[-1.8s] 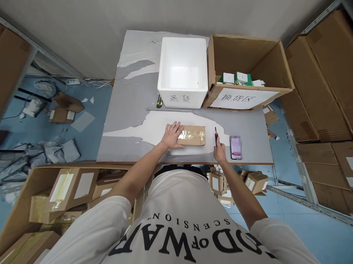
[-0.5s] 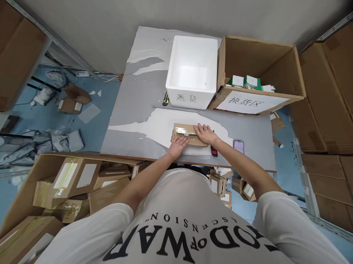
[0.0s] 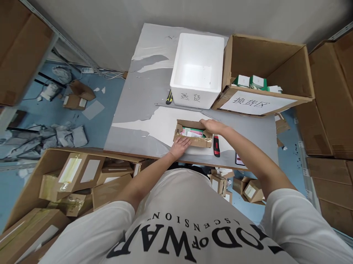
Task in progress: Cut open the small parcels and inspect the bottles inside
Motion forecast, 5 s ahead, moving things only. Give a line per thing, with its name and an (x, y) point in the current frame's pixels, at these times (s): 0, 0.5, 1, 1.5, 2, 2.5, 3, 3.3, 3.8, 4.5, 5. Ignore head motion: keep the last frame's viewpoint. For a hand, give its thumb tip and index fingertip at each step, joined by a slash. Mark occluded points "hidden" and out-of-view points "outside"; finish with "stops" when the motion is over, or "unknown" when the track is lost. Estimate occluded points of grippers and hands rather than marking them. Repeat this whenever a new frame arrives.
crumpled white packing paper: hidden hidden hidden (193, 135) (193, 135) (193, 135) (193, 135) (192, 134) (188, 138) (194, 126) (207, 153)
left hand: (184, 146)/(191, 141) (184, 145)/(190, 138) (177, 144)/(182, 127) (177, 140)/(182, 127) unknown
right hand: (204, 127)/(201, 125) (205, 119)/(206, 114) (197, 144)/(199, 138) (200, 155)/(193, 147) (205, 142)/(201, 142) (210, 143)/(211, 141) (207, 147)/(212, 135) (202, 136)/(195, 131) (194, 142)/(186, 138) (194, 134)/(194, 125) (206, 158)/(202, 149)

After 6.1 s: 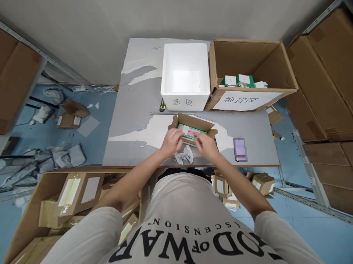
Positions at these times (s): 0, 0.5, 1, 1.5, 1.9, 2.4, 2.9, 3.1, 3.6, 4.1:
small cardboard parcel: (191, 131) (193, 131) (191, 134) (184, 131) (179, 117) stops
green and white product box: (191, 133) (195, 132) (194, 133) (185, 122) (213, 132) (203, 146) (206, 145) (206, 145) (209, 145) (206, 144)
left hand: (179, 138)/(183, 134) (178, 135)/(180, 128) (180, 147)/(177, 138) (173, 136)/(175, 134) (175, 130)/(171, 124) (186, 142)/(186, 137) (200, 151)/(201, 151) (200, 151)/(200, 151) (208, 143)/(203, 135) (197, 139)/(198, 133)
right hand: (194, 141)/(190, 135) (179, 135)/(176, 129) (178, 132)/(176, 130) (188, 130)/(188, 125) (212, 143)/(219, 138) (202, 151)/(205, 149) (207, 149)/(205, 143) (207, 145)/(207, 147) (210, 147)/(208, 143) (205, 146)/(200, 146)

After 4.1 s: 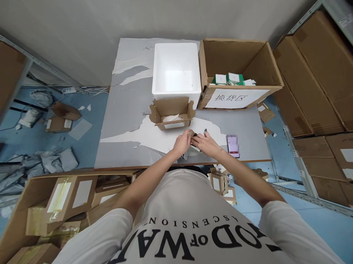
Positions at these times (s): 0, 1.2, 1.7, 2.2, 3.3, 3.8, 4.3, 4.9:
green and white product box: (195, 141) (192, 142) (183, 140) hidden hidden hidden hidden hidden
pink bottle with steel cap: hidden (198, 139) (200, 125) (194, 130) (191, 131) (199, 131) stops
left hand: (189, 137)/(191, 131) (194, 152)/(195, 133) (186, 146)/(183, 130) (190, 154)/(185, 135) (190, 154)/(184, 140) (196, 157)/(191, 140) (187, 148)/(190, 141) (185, 143)/(196, 143)
right hand: (197, 143)/(192, 144) (209, 141)/(204, 134) (211, 106)/(211, 98) (204, 104)/(200, 105) (205, 118)/(207, 102) (209, 117)/(206, 104) (222, 114)/(213, 100) (216, 114)/(209, 103)

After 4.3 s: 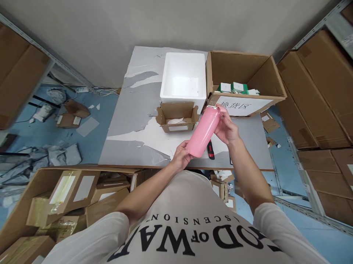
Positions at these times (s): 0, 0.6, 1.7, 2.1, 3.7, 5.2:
green and white product box: hidden hidden (201, 148) (196, 149) (191, 146) (191, 148)
pink bottle with steel cap: (204, 132) (204, 132) (197, 132) (208, 127) (207, 144) (195, 147)
left hand: (190, 149)/(193, 143) (189, 144)/(199, 146) (182, 143)/(197, 154) (183, 142)/(191, 149) (193, 150)/(192, 139) (195, 155)/(191, 141)
right hand: (226, 118)/(217, 106) (220, 118)/(214, 108) (212, 121)/(211, 112) (225, 119)/(226, 106) (214, 147)/(219, 134) (194, 152)/(197, 144)

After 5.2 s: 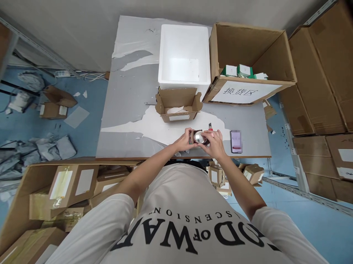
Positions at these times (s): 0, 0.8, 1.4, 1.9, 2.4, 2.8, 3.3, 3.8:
green and white product box: (195, 139) (196, 138) (200, 137) (196, 137) (199, 138) (199, 136) (202, 133) (300, 18)
left hand: (200, 146)/(194, 132) (198, 146)/(193, 132) (198, 143)/(196, 130) (198, 146)/(196, 129) (200, 147)/(200, 132) (198, 144)/(197, 125) (195, 144)/(191, 119) (188, 131)/(181, 116)
right hand: (198, 143)/(201, 134) (205, 149)/(209, 133) (203, 142)/(201, 134) (201, 138)/(197, 126) (203, 141)/(198, 138) (197, 146)/(194, 135) (202, 140)/(201, 130) (308, 2)/outside

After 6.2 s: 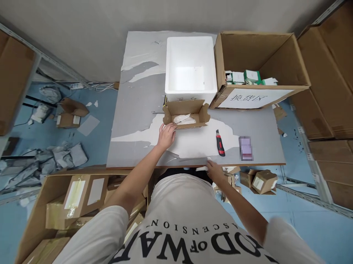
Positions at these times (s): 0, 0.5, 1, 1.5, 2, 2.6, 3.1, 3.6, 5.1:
small cardboard parcel: (186, 115) (186, 114) (186, 114) (187, 132) (195, 140) stops
red and black utility knife: (220, 144) (220, 144) (220, 144) (220, 144) (219, 140) (218, 137) (219, 139) (193, 135) (224, 142)
left hand: (174, 132)/(177, 127) (169, 132)/(163, 121) unknown

